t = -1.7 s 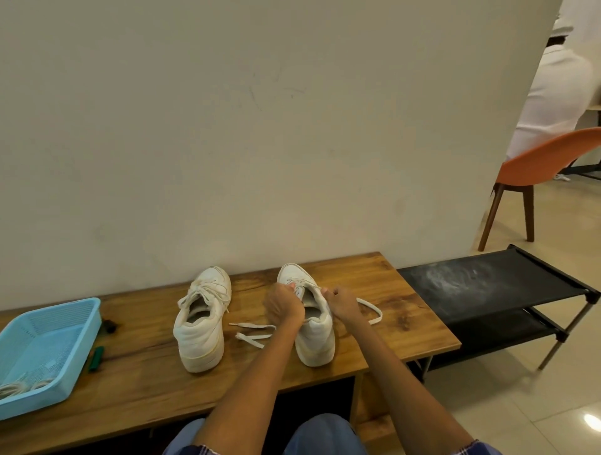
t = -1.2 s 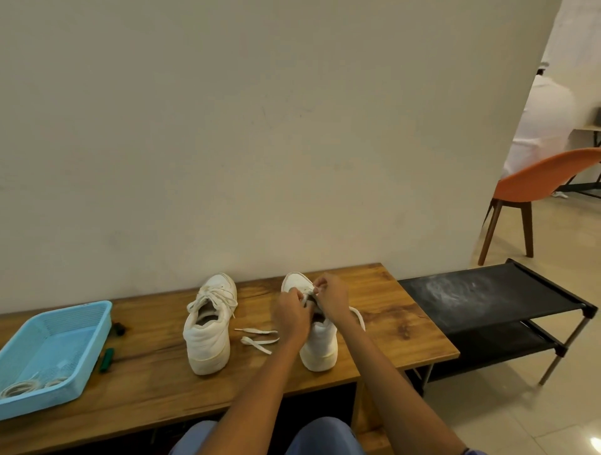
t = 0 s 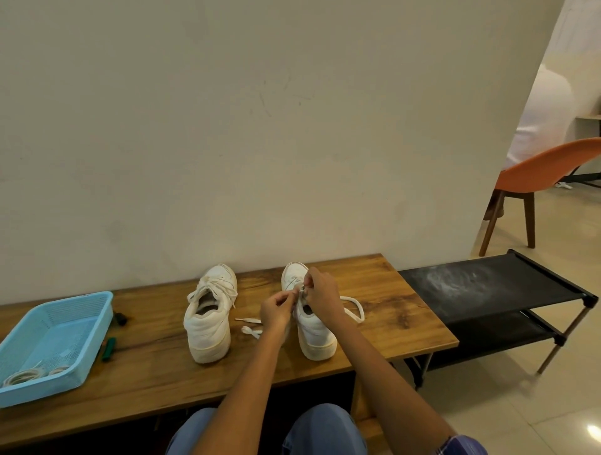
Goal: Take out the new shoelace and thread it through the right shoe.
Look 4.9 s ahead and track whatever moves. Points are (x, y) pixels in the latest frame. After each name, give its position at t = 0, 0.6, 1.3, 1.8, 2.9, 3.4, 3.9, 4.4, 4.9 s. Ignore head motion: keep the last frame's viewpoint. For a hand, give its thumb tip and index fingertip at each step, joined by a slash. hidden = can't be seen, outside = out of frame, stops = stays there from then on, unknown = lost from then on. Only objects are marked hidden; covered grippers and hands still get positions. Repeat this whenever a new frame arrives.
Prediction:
white shoelace: (297, 293) (297, 291) (295, 289) (295, 290) (294, 296) (287, 300) (292, 300) (280, 281) (272, 293)
left hand: (293, 292)/(294, 291) (294, 287)/(298, 290) (280, 269)/(290, 274) (288, 280)/(292, 286) (293, 299)/(294, 295) (279, 278)/(277, 283) (295, 291)/(298, 293) (236, 238)/(238, 230) (266, 241)/(268, 225)
right hand: (310, 287)/(306, 285) (313, 286)/(305, 285) (329, 292)/(328, 275) (331, 290)/(329, 276) (312, 284)/(307, 282) (318, 287)/(306, 282) (316, 291)/(307, 292) (318, 289)/(308, 291) (279, 253)/(277, 258)

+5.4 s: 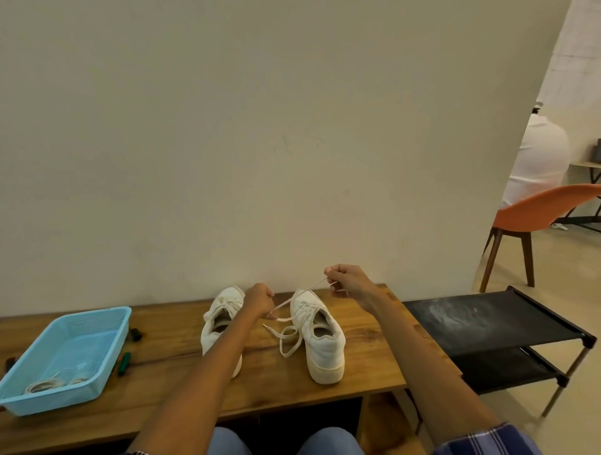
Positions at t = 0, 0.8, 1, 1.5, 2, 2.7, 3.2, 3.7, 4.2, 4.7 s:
white shoelace: (297, 311) (301, 319) (301, 320) (300, 327) (300, 327) (298, 327) (297, 328) (296, 328) (323, 312) (322, 309)
left hand: (268, 306)/(271, 298) (305, 299)/(304, 302) (304, 300)/(306, 300) (322, 305)/(324, 305) (320, 309)/(321, 312) (322, 306)/(320, 308) (325, 309)/(321, 309) (324, 308)/(320, 311) (324, 311)/(309, 290) (326, 312)/(301, 289)
right hand: (325, 271)/(325, 277) (321, 300)/(324, 300) (324, 312)/(324, 316) (332, 313)/(329, 322) (332, 311)/(330, 317) (332, 312)/(329, 319) (329, 309)/(326, 319) (328, 308)/(326, 313) (359, 295)/(349, 295) (333, 298)/(346, 308)

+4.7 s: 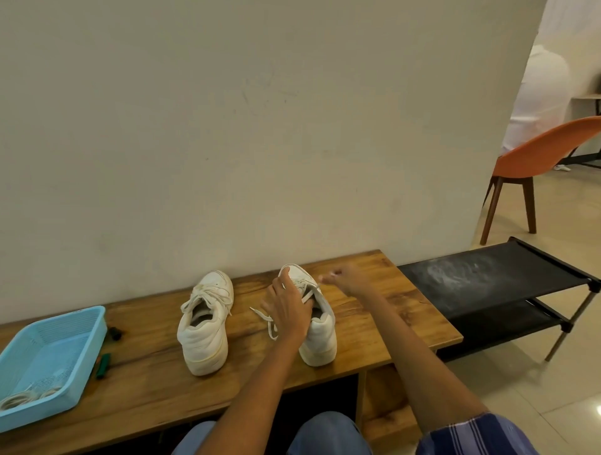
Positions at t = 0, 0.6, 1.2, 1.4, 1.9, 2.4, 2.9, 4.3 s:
white shoelace: (307, 287) (309, 289) (310, 288) (303, 288) (304, 287) (304, 290) (308, 283) (294, 205)
left hand: (312, 289)/(283, 268) (309, 291)/(284, 269) (309, 295)/(287, 274) (303, 291)/(287, 279) (299, 290)/(288, 286) (287, 293)/(289, 306) (284, 255)/(287, 248) (287, 57)/(252, 20)
right hand: (318, 274)/(333, 284) (307, 290)/(317, 294) (324, 271)/(327, 274) (306, 285)/(312, 290) (314, 285)/(318, 292) (339, 287)/(330, 286) (319, 258)/(312, 256) (287, 45)/(301, 35)

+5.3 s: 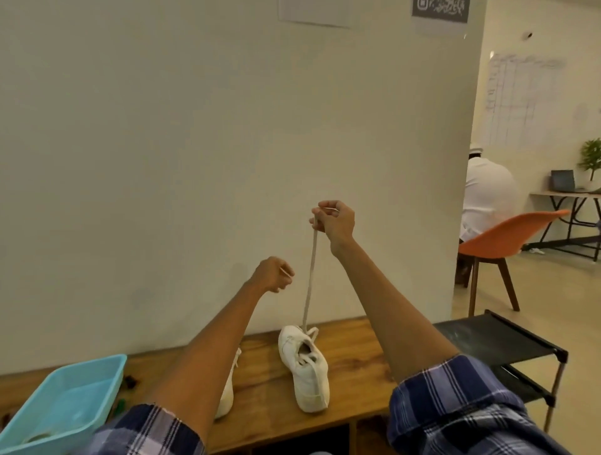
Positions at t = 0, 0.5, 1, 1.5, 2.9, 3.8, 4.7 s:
white shoelace: (311, 281) (327, 311) (312, 278) (303, 266) (309, 268) (307, 311) (285, 353)
left hand: (287, 282)/(291, 278) (309, 360)/(311, 357) (296, 213)/(302, 215) (298, 192)/(304, 196) (308, 197)/(312, 200) (271, 324)/(259, 326) (296, 340)/(299, 349)
right hand: (314, 212)/(319, 209) (333, 249)/(334, 241) (315, 213)/(315, 210) (309, 189)/(310, 184) (304, 181)/(313, 179) (317, 245)/(309, 250) (306, 313)/(300, 297)

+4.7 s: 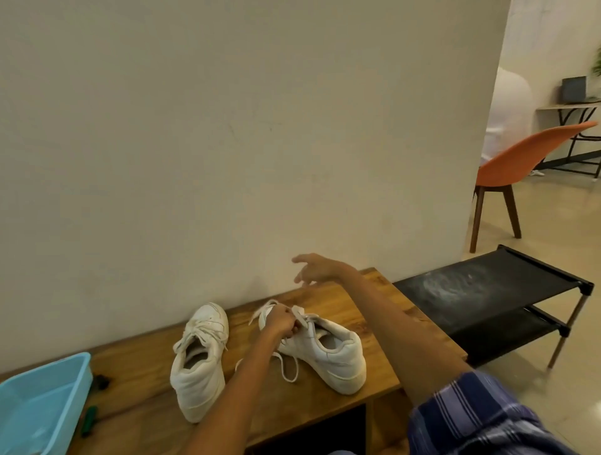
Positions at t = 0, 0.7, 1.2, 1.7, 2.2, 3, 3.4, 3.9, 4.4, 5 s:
white shoelace: (282, 330) (291, 313) (294, 315) (305, 312) (309, 307) (317, 301) (312, 313) (308, 321) (308, 314) (306, 308)
left hand: (294, 313)/(299, 323) (297, 304)/(304, 312) (296, 308)/(305, 310) (299, 305)/(303, 302) (300, 306)/(304, 304) (297, 307)/(303, 310) (290, 303)/(300, 308) (286, 326)/(293, 332) (290, 305)/(301, 307) (297, 299)/(306, 297)
right hand: (302, 281)/(293, 262) (308, 304)/(301, 304) (309, 307)/(306, 320) (308, 312)/(301, 308) (315, 292)/(311, 302) (354, 249)/(365, 240) (311, 311)/(312, 310) (337, 323)/(338, 328) (320, 301)/(316, 307) (311, 300)/(303, 294)

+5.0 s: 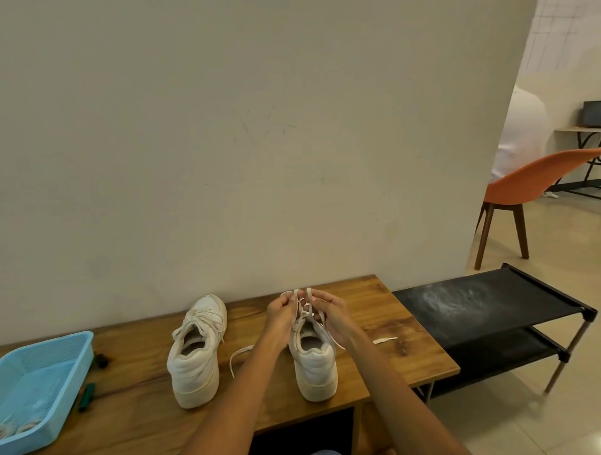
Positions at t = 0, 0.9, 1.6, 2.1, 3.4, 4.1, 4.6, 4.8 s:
white shoelace: (303, 308) (303, 309) (304, 310) (308, 311) (305, 316) (305, 317) stops
left hand: (296, 298)/(305, 297) (302, 304)/(302, 302) (302, 304)/(300, 303) (304, 305)/(306, 312) (289, 317)/(289, 316) (291, 311)/(290, 312) (285, 319)/(286, 329) (286, 330)/(283, 344)
right hand: (309, 300)/(302, 293) (305, 298)/(302, 301) (303, 314)/(300, 316) (309, 317)/(313, 317) (321, 318)/(324, 316) (316, 313)/(321, 316) (333, 325)/(321, 316) (327, 331)/(326, 331)

